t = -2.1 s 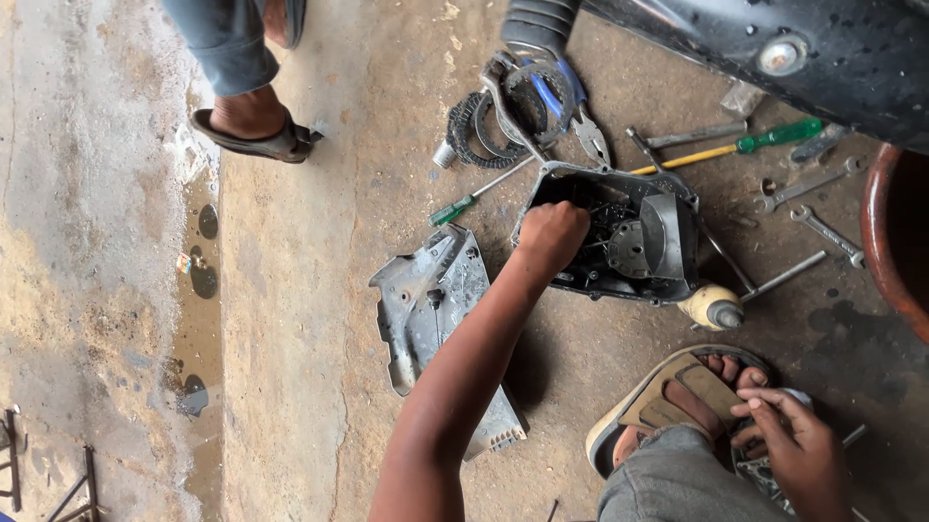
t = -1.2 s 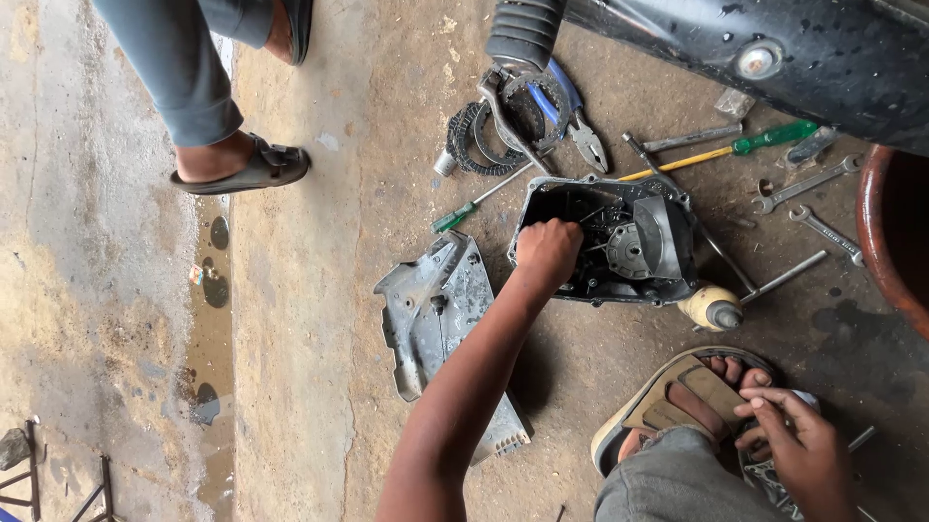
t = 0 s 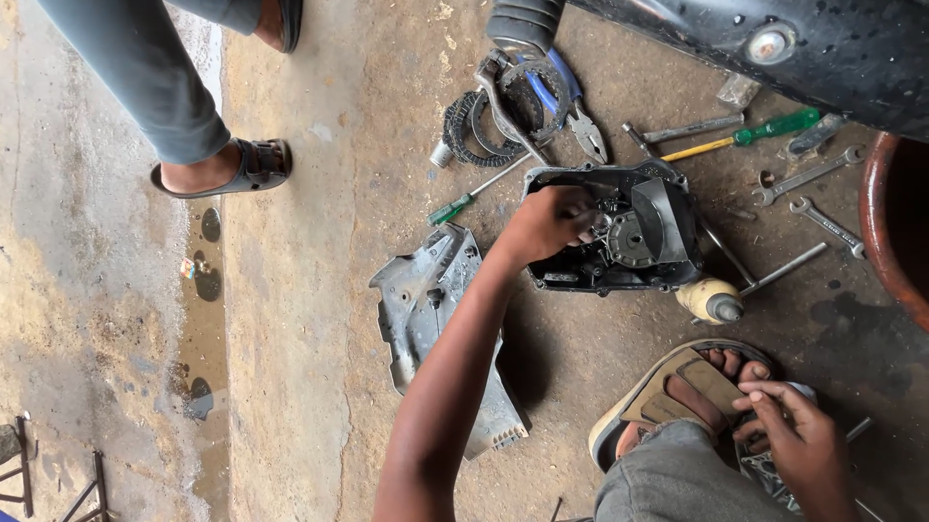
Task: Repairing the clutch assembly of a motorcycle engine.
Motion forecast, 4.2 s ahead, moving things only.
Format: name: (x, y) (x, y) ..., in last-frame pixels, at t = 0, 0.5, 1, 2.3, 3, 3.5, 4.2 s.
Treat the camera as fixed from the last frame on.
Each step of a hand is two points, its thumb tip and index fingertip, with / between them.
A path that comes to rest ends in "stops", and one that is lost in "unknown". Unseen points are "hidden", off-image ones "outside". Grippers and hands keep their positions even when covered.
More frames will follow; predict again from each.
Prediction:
left hand: (595, 217)/(591, 216) (586, 196)/(575, 202) (586, 216)/(593, 205) (559, 232)/(570, 219) (577, 241)/(576, 246) (568, 243)/(561, 250) (537, 248)/(537, 251)
right hand: (758, 396)/(743, 387) (758, 399)/(744, 389) (761, 399)/(745, 390) (761, 400)/(746, 392) (764, 402)/(751, 394) (751, 400)/(736, 394) (727, 390)/(714, 382)

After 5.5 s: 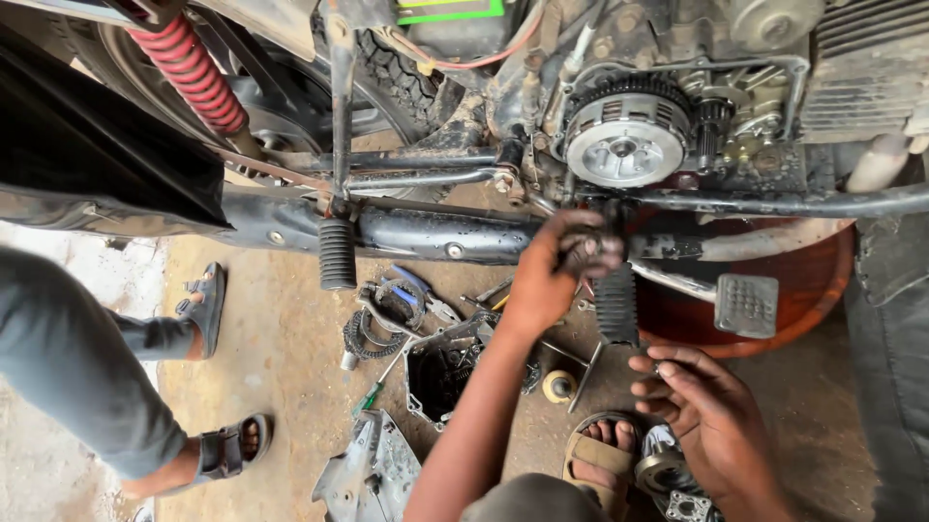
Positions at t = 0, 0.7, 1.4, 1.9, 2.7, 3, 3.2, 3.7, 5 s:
small round metal bush: (589, 248) (609, 163) (614, 158) (615, 156) (622, 170) (630, 167) (633, 169) (631, 169) (627, 161)
thin metal push rod: (652, 374) hidden hidden (635, 277) hidden hidden hidden hidden hidden
left hand: (596, 256)/(605, 227) (604, 170)/(596, 164) (620, 167)/(596, 164) (593, 226)/(582, 224) (543, 334)/(544, 325) (548, 342)/(549, 336) (551, 345)/(553, 336) (552, 351)/(553, 342) (551, 359)/(551, 357)
right hand: (678, 367)/(656, 351) (649, 290)/(636, 285) (643, 296)/(629, 289) (656, 282)/(650, 256) (625, 189)/(642, 185) (620, 179)/(643, 176) (622, 176)/(643, 179) (619, 172)/(643, 175) (616, 174)/(632, 171)

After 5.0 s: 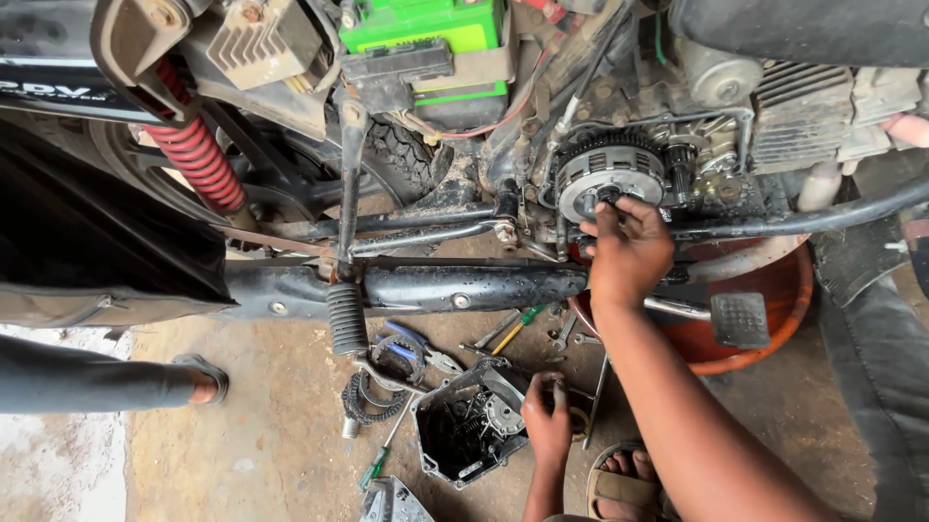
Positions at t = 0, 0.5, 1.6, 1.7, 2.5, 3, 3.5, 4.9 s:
left hand: (560, 383)/(559, 381) (558, 385)/(558, 382) (556, 387)/(556, 384) (556, 389)/(557, 384) (507, 290)/(510, 277) (545, 185)/(544, 168) (514, 188)/(507, 180) (509, 189)/(506, 183)
right hand: (601, 206)/(614, 202) (602, 202)/(616, 205) (611, 207)/(622, 199) (605, 200)/(621, 197) (621, 197)/(631, 200) (630, 195)/(633, 191) (629, 199)/(638, 196) (632, 189)/(614, 207)

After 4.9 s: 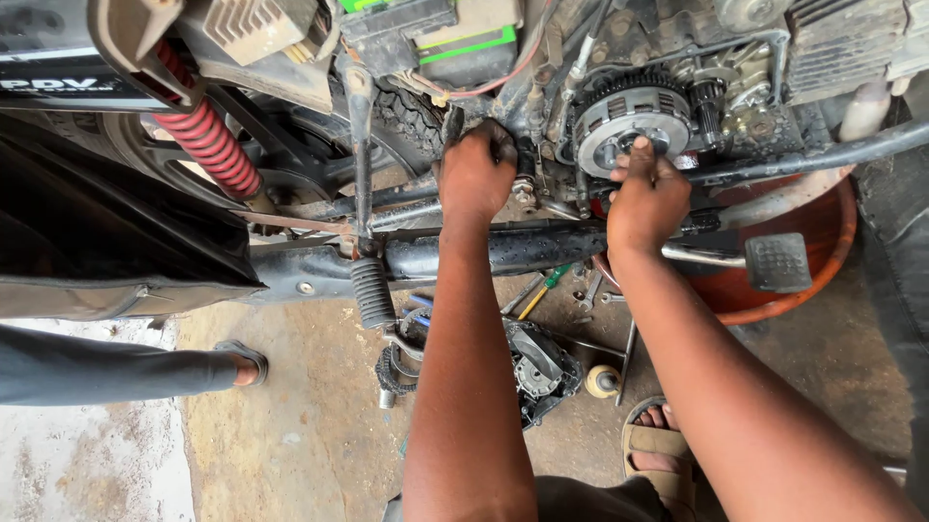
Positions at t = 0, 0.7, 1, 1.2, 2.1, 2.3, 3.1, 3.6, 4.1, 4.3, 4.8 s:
left hand: (508, 150)/(504, 144) (503, 150)/(498, 144) (499, 157)/(492, 148) (497, 158)/(492, 150) (491, 159)/(484, 147) (497, 162)/(490, 153) (509, 162)/(497, 151) (507, 161)/(498, 151) (508, 169)/(495, 155) (503, 170)/(490, 154) (501, 172)/(489, 156)
right hand: (640, 139)/(621, 161) (628, 151)/(632, 163) (620, 153)/(628, 168) (632, 154)/(615, 179) (620, 201)/(632, 172) (618, 208)/(616, 182) (619, 207)/(612, 185) (615, 210)/(630, 173) (620, 178)/(633, 169) (616, 163)/(631, 170) (622, 156)/(616, 165)

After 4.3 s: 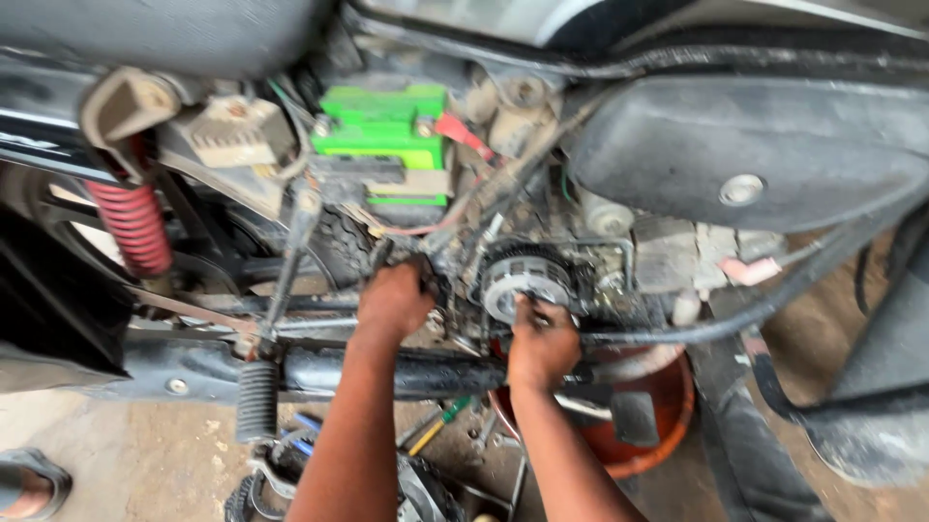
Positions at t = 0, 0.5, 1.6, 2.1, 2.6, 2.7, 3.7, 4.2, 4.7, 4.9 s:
left hand: (430, 291)/(421, 276) (428, 292)/(420, 278) (437, 272)/(433, 263) (430, 276)/(425, 265) stops
right hand: (519, 299)/(531, 306) (524, 294)/(521, 301) (534, 275)/(528, 282) (528, 279)/(523, 292) (516, 303)/(507, 315) (520, 320)/(510, 323) (565, 471)/(557, 463) outside outside outside

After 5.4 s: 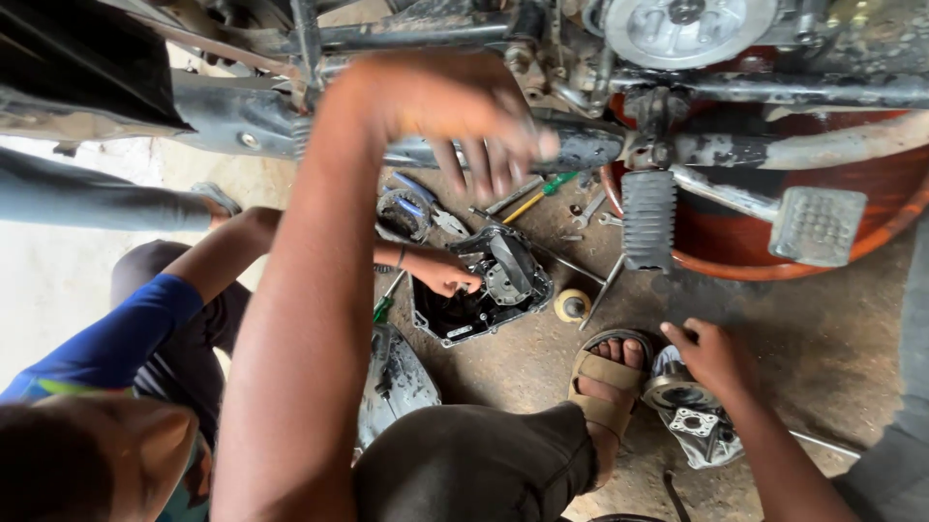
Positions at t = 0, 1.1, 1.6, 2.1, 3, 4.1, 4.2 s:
thin metal push rod: hidden hidden hidden hidden (628, 94) (634, 34) (635, 31)
small steel bolt: hidden hidden hidden (474, 300) (642, 64) hidden hidden
left hand: (557, 156)/(520, 173) (501, 302)/(487, 293) (496, 298)/(485, 289) (459, 293)/(459, 292) (644, 75)/(636, 72) (651, 13)/(662, 34) (650, 21)/(655, 42)
right hand: (667, 327)/(684, 335) (673, 343)/(678, 345) (672, 347)/(676, 350) (674, 354)/(680, 353) (629, 110)/(607, 104) (638, 81)/(602, 110) (642, 74)/(598, 105)

